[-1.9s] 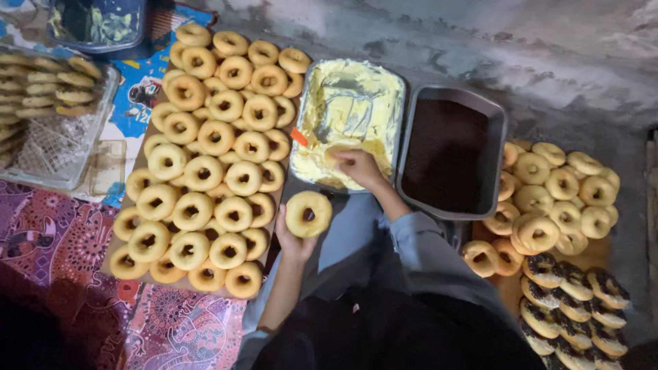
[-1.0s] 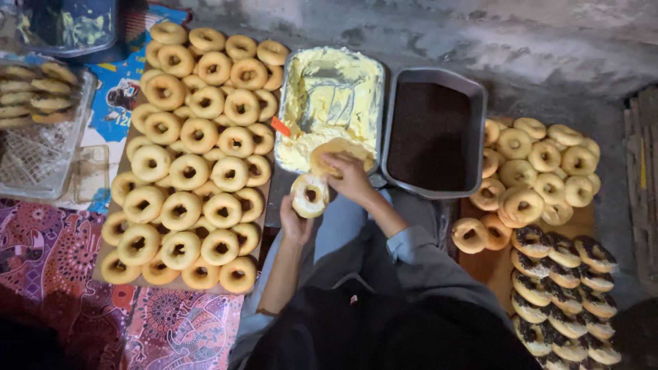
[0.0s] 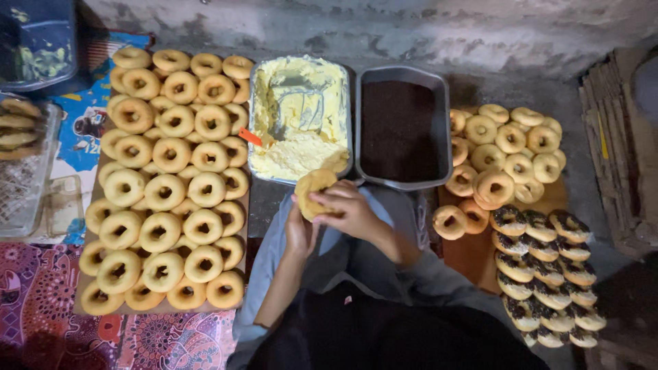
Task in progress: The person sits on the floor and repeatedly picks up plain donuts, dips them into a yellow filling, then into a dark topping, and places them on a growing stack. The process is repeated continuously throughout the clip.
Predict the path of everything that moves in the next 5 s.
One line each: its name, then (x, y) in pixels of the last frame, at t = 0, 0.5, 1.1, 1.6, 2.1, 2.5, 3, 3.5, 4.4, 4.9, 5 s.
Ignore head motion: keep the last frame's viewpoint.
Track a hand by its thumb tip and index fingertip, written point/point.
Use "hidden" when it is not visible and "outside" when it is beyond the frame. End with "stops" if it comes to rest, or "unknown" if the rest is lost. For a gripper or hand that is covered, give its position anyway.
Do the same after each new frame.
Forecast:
ring donut: (317, 192) (376, 152) (427, 182) (495, 280) (487, 291) stops
ring donut: (306, 202) (308, 206) (329, 214) (361, 221) (381, 225) (386, 165) (495, 229) (468, 226) (464, 213) (484, 274) (485, 273)
left hand: (292, 198)/(311, 187) (288, 199)/(306, 191) (314, 204)/(333, 199) (354, 208)/(375, 206) (368, 206)/(383, 211) (321, 195)/(335, 192) (324, 193)/(342, 190) (322, 196)/(341, 193) (316, 196)/(337, 191) (321, 192)/(342, 190) (321, 192)/(342, 190)
right hand: (326, 202)/(325, 177) (376, 162)/(369, 153) (452, 185)/(439, 174) (513, 292)/(522, 289) (407, 211)/(400, 199) (388, 157)/(387, 153) (515, 234)/(513, 223) (502, 224)/(493, 215) (497, 212)/(494, 198) (507, 280)/(511, 275) (502, 287)/(521, 279)

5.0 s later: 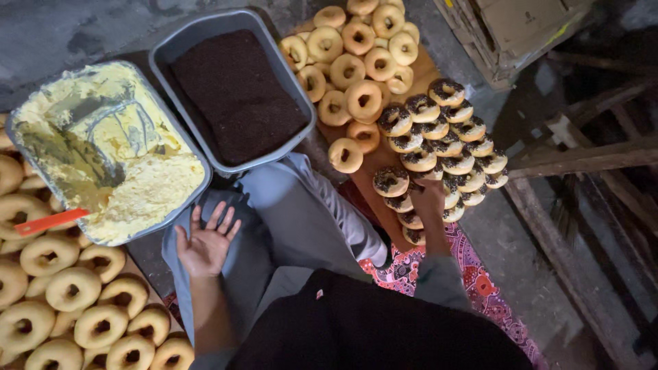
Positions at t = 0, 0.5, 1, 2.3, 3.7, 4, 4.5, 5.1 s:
ring donut: (344, 154) (344, 154) (344, 154) (257, 250) (111, 273) (90, 302) (83, 295) (116, 270)
ring donut: (363, 135) (363, 135) (363, 135) (250, 208) (156, 262) (149, 266) (162, 247) (147, 226)
left hand: (173, 227)/(197, 208) (173, 228)/(196, 210) (170, 231)/(194, 211) (208, 235)/(227, 214) (103, 299)/(111, 267) (96, 311)/(96, 283) (109, 311)/(112, 283) (108, 308)/(101, 285)
right hand: (405, 189)/(415, 173) (389, 207)/(415, 171) (379, 192)/(403, 160) (254, 245)/(233, 232) (125, 267)/(99, 256) (115, 298)/(85, 287) (109, 305)/(65, 297) (119, 263)/(110, 258)

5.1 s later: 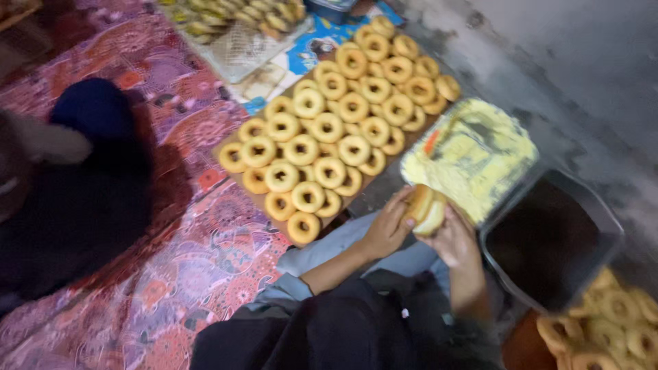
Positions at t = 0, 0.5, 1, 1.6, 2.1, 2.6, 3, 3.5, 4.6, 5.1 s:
ring donut: (432, 215) (403, 201) (417, 215) (508, 260) (542, 327) outside outside stops
ring donut: (417, 205) (382, 210) (400, 220) (439, 241) (441, 256) (465, 288) (457, 312) (506, 264) outside outside
left hand: (407, 218)/(409, 203) (375, 197)/(394, 196) (393, 206)/(412, 206) (426, 224)/(444, 229) (431, 237)/(448, 244) (453, 266)/(472, 277) (460, 282)/(468, 289) (429, 231)/(441, 236) (437, 229)/(452, 238) (438, 229)/(453, 237)
right hand: (440, 217)/(434, 206) (406, 223)/(413, 201) (421, 226)/(430, 205) (510, 264)/(517, 252) (566, 354)/(566, 335) outside (484, 332)/(488, 312) (508, 262)/(509, 258) outside outside

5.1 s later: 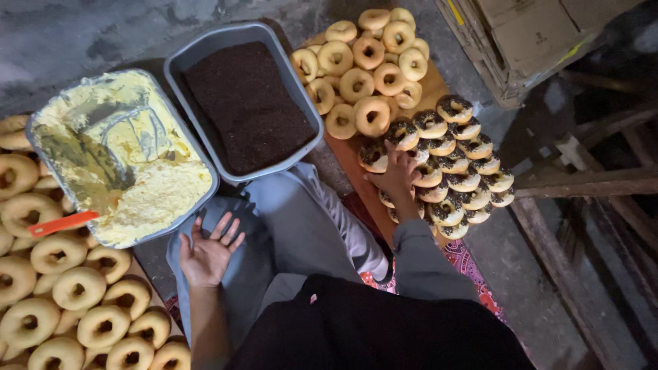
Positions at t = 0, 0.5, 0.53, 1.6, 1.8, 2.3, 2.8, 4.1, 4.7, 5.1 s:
ring donut: (413, 64) (413, 64) (413, 64) (413, 64) (413, 67) (394, 55) (319, 77) (116, 261) (144, 233) (154, 252)
ring donut: (389, 79) (389, 79) (389, 79) (389, 79) (389, 79) (381, 81) (300, 110) (150, 263) (156, 259) (159, 251)
left hand: (179, 236)/(198, 219) (177, 240)/(197, 223) (178, 240)/(197, 223) (167, 232)/(192, 214) (170, 226)/(197, 209) (178, 213)/(204, 197) (208, 213)/(231, 194) (117, 283)/(128, 257) (115, 284)/(129, 255) (143, 274)/(145, 247)
right hand: (368, 178)/(392, 143) (438, 193)/(454, 189) (448, 205)/(463, 205) (429, 60)/(427, 77) (403, 72)/(415, 57) (396, 60)/(394, 56) (325, 93)/(327, 76) (139, 256)/(116, 250) (161, 258)/(132, 243) (164, 249)/(159, 232)

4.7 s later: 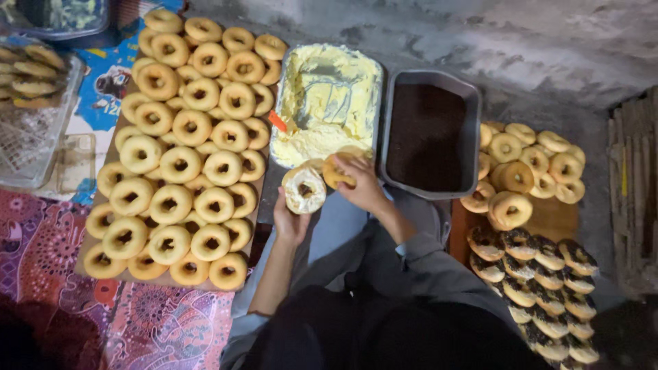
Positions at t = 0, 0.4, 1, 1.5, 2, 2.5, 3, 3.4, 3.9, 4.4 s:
ring donut: (340, 170) (339, 186) (372, 177) (369, 180) (407, 152) (516, 214) (580, 237) stops
ring donut: (304, 190) (324, 188) (330, 192) (347, 183) (346, 184) (392, 159) (414, 198) (412, 205) (438, 166) (423, 155)
left hand: (281, 186)/(300, 174) (319, 195)/(325, 178) (310, 186)/(332, 176) (328, 175)/(347, 166) (329, 173)/(344, 163) (381, 151)/(398, 136) (413, 182)/(426, 185) (411, 190)/(422, 191) (370, 175)/(373, 169) (273, 177)/(287, 166)
right hand: (328, 193)/(325, 169) (344, 190)/(344, 176) (359, 208)/(359, 188) (386, 189)/(388, 162) (415, 159)/(415, 149) (546, 231)/(543, 219) (612, 241)/(622, 240) (605, 241)/(606, 235) (452, 167)/(448, 156) (432, 160)/(429, 150)

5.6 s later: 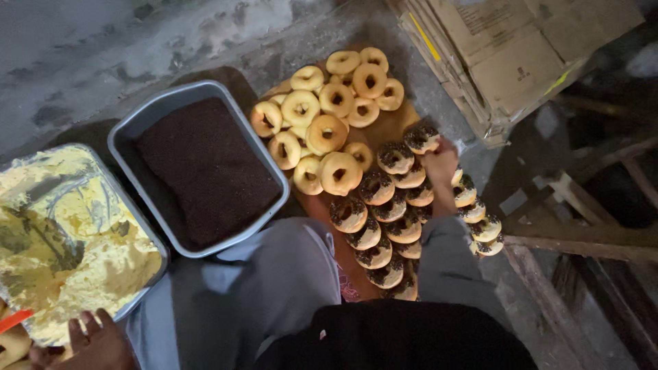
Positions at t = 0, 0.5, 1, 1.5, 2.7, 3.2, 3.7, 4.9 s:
ring donut: (339, 173) (339, 173) (339, 173) (315, 214) (69, 326) (72, 310) (83, 362) (294, 188)
ring donut: (309, 175) (309, 175) (309, 175) (300, 206) (108, 353) (113, 339) (128, 332) (190, 282)
left hand: (46, 343)/(54, 325) (21, 363)/(26, 343) outside/(31, 352) (140, 306)/(165, 287) outside/(68, 356) outside/(75, 351) (73, 362)/(94, 330) (147, 299)/(169, 271)
right hand: (425, 153)/(436, 139) (413, 156)/(440, 124) (365, 156)/(373, 136) (305, 212)/(310, 192) (88, 351)/(61, 348) (72, 345)/(53, 332) (109, 360)/(80, 348) (317, 178)/(307, 174)

